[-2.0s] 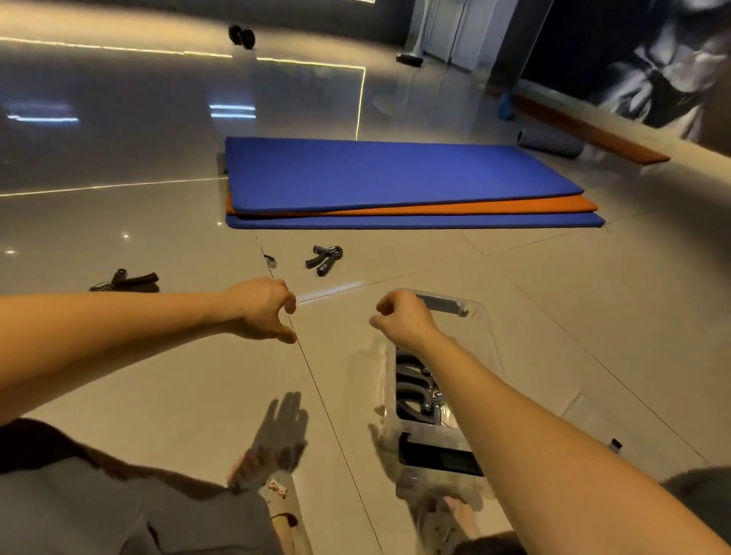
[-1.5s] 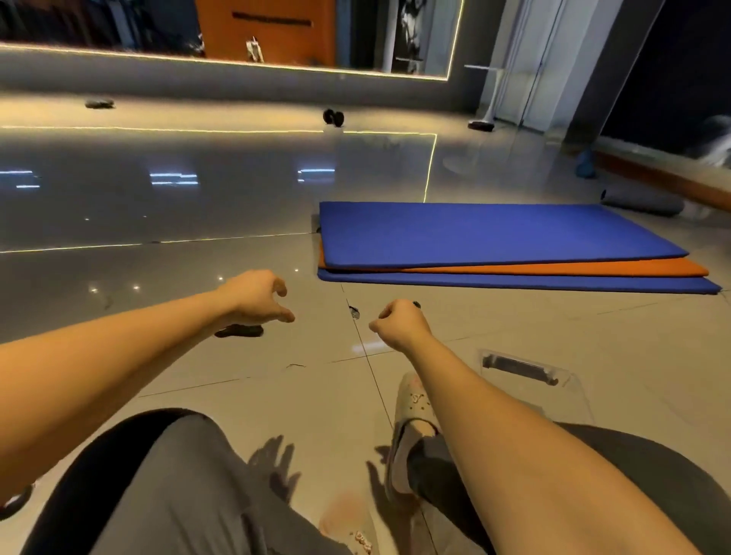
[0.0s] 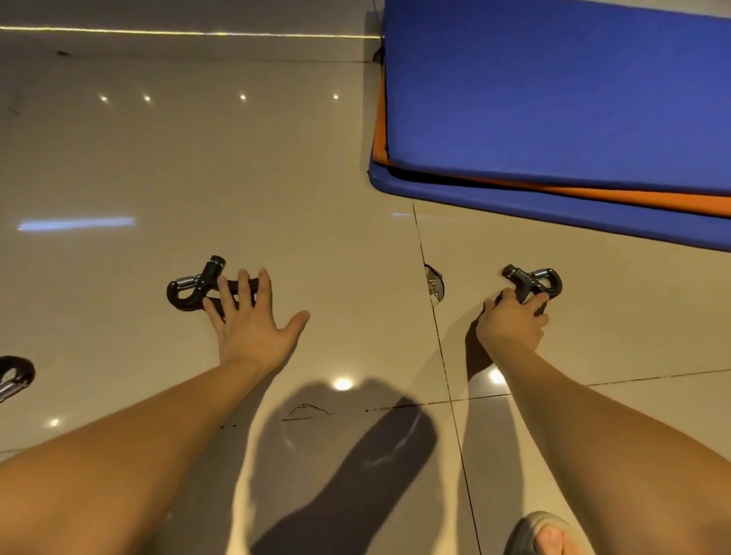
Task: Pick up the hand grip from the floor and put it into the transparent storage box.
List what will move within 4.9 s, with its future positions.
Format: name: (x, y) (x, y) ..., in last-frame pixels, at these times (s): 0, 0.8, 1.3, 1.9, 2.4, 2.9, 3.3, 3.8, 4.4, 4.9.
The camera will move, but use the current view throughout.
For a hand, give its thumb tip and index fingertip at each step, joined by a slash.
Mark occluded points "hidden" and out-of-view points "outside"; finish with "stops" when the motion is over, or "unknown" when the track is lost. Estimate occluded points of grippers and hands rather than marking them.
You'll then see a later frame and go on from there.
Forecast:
black hand grip: (530, 287) (483, 345) (575, 401) hidden hidden hidden hidden outside outside outside
black hand grip: (210, 289) (310, 328) (389, 397) hidden hidden hidden hidden outside outside outside
left hand: (304, 306)/(261, 269) (320, 355)/(288, 331) (400, 415)/(361, 359) unknown
right hand: (492, 303)/(509, 298) (468, 373)/(497, 370) (536, 417)/(574, 416) unknown

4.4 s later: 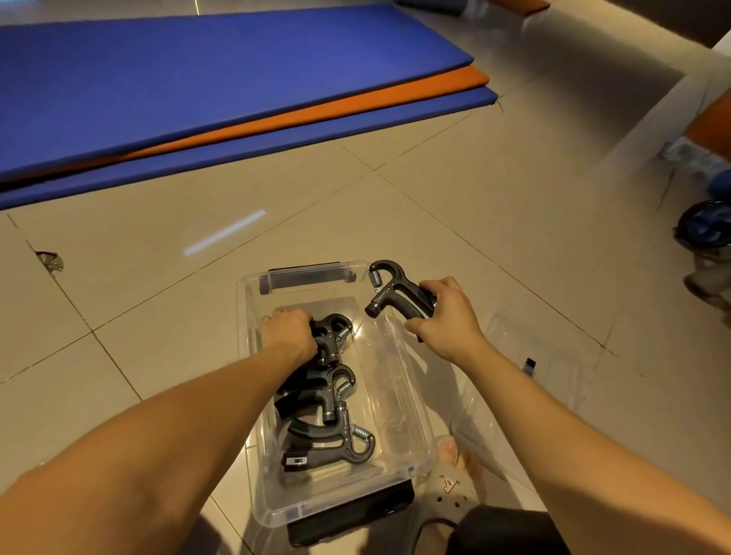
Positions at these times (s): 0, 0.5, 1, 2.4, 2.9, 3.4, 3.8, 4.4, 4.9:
black hand grip: (399, 293) (400, 297) (400, 285) (369, 265) (364, 268) (362, 302) (339, 360) (321, 388) (324, 387)
left hand: (309, 341)/(307, 328) (305, 343)/(307, 316) (338, 279)/(331, 283) (376, 265)/(371, 247) (372, 286)/(351, 234) (353, 324)/(352, 266) (330, 380)/(328, 337) (303, 385)/(313, 372) (316, 393)/(314, 359)
right hand: (409, 321)/(416, 288) (410, 325)/(417, 292) (408, 314)/(419, 277) (382, 216)/(377, 241) (403, 251)/(395, 241) (402, 275)/(381, 272) (386, 320)/(395, 305) (386, 331)/(392, 312) (385, 331)/(391, 312)

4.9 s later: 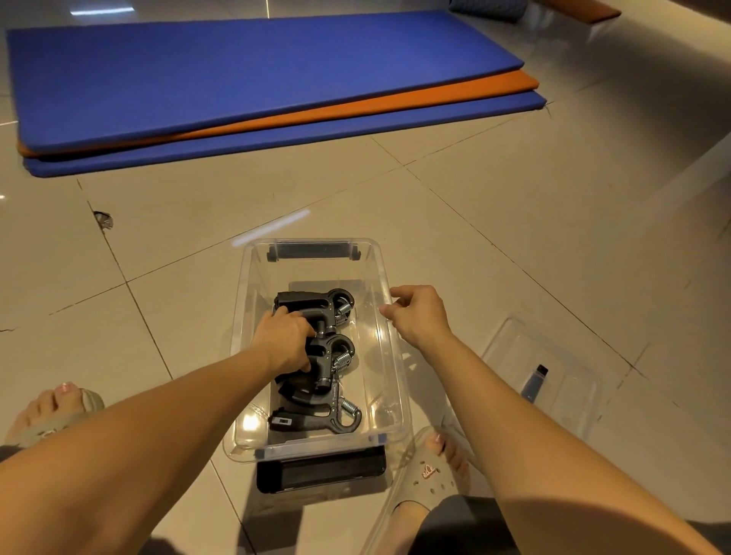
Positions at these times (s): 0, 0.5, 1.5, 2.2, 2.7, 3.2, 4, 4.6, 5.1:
left hand: (311, 362)/(314, 331) (310, 364)/(313, 333) outside unknown
right hand: (380, 306)/(391, 291) (379, 307)/(391, 292) (2, 384)/outside unknown

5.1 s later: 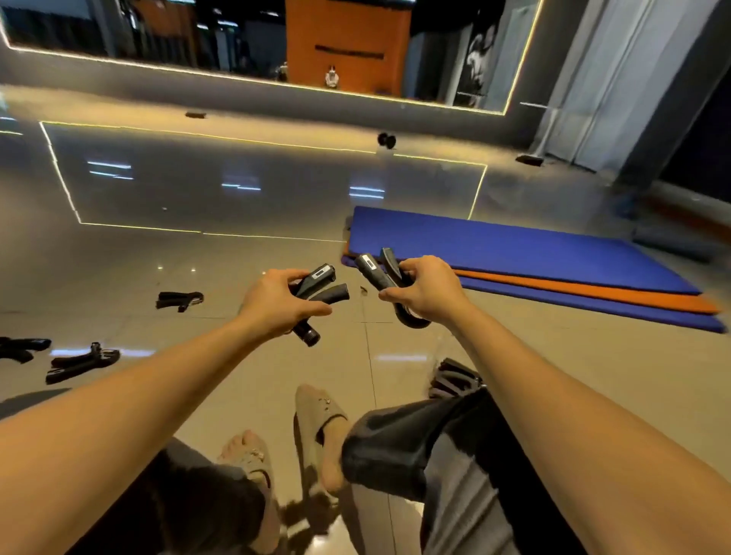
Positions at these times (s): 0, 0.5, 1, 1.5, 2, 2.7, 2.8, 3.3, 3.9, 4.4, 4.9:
black hand grip with counter: (391, 284) (522, 342) (527, 360) (477, 372) (456, 408) (453, 420) (453, 423) (449, 421) (448, 416) (450, 391) (450, 391)
black hand grip with counter: (313, 299) (437, 330) (465, 328) (455, 322) (440, 336) (445, 342) (444, 342) (444, 344) (446, 346) (467, 352) (492, 334)
left hand: (332, 308)/(314, 271) (453, 342)/(445, 310) (480, 338)/(474, 310) (469, 328)/(464, 305) (450, 341)/(450, 322) (457, 345)/(459, 330) (455, 346)/(458, 330) (455, 347)/(459, 330) (457, 347)/(463, 331) (467, 350)/(479, 341) (476, 323)/(473, 299)
right hand: (379, 293)/(395, 282) (507, 350)/(517, 337) (512, 369)/(517, 356) (473, 388)/(480, 367) (453, 419)/(457, 399) (465, 418)/(464, 407) (463, 425)/(467, 414) (455, 428)/(467, 423) (453, 424)/(467, 420) (493, 334)/(487, 342) (513, 343)/(510, 348)

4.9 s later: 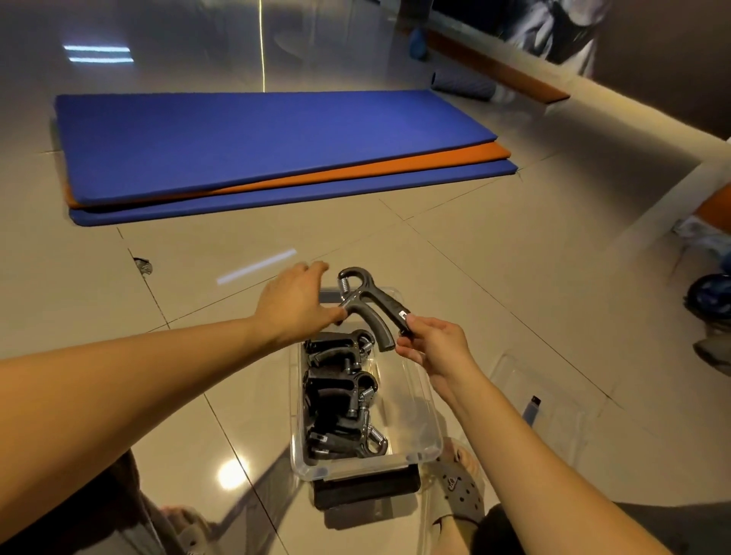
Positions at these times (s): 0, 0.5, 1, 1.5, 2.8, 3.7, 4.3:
black hand grip with counter: (368, 303) (358, 306) (366, 328) (354, 359) (345, 433) (344, 433) (335, 445)
left hand: (349, 311)/(329, 265) (355, 320)/(346, 313) (347, 324)/(361, 316) (346, 350)/(363, 354) (309, 411)/(304, 322) (306, 414)/(309, 325) (271, 468)/(267, 383)
right hand: (405, 321)/(402, 326) (366, 348)/(364, 346) (384, 341)/(400, 290) (359, 384)/(377, 314) (357, 441)/(359, 395) (366, 443)/(364, 391) (335, 416)/(349, 357)

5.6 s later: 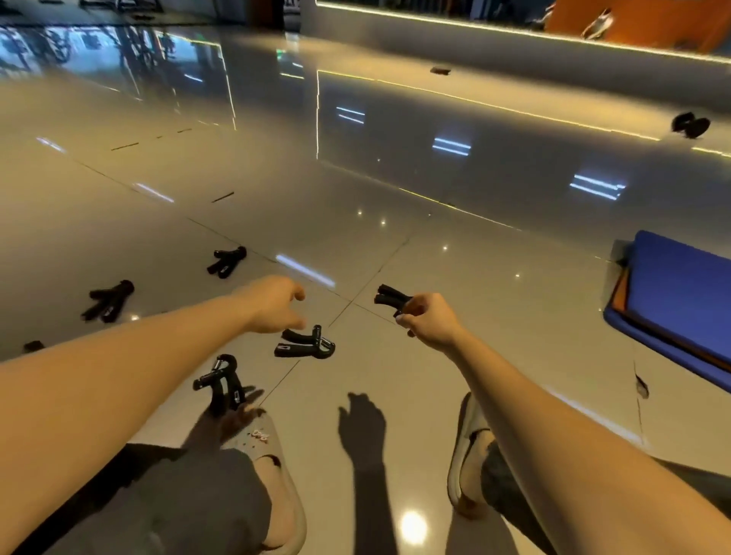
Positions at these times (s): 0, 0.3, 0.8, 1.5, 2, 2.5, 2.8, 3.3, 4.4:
black hand grip: (305, 343) (305, 343) (315, 340) (341, 309) (427, 303) (727, 503) outside outside outside
black hand grip: (394, 300) (394, 300) (387, 293) (398, 301) (512, 299) outside outside outside outside
left hand: (307, 323)/(305, 294) (318, 338)/(312, 307) (317, 354)/(314, 325) (349, 319)/(338, 301) (435, 326)/(422, 280) (717, 549)/(695, 390) outside outside outside
right hand: (398, 317)/(402, 317) (395, 308)/(400, 309) (382, 305)/(392, 291) (390, 304)/(399, 296) (500, 303)/(518, 278) outside outside outside outside

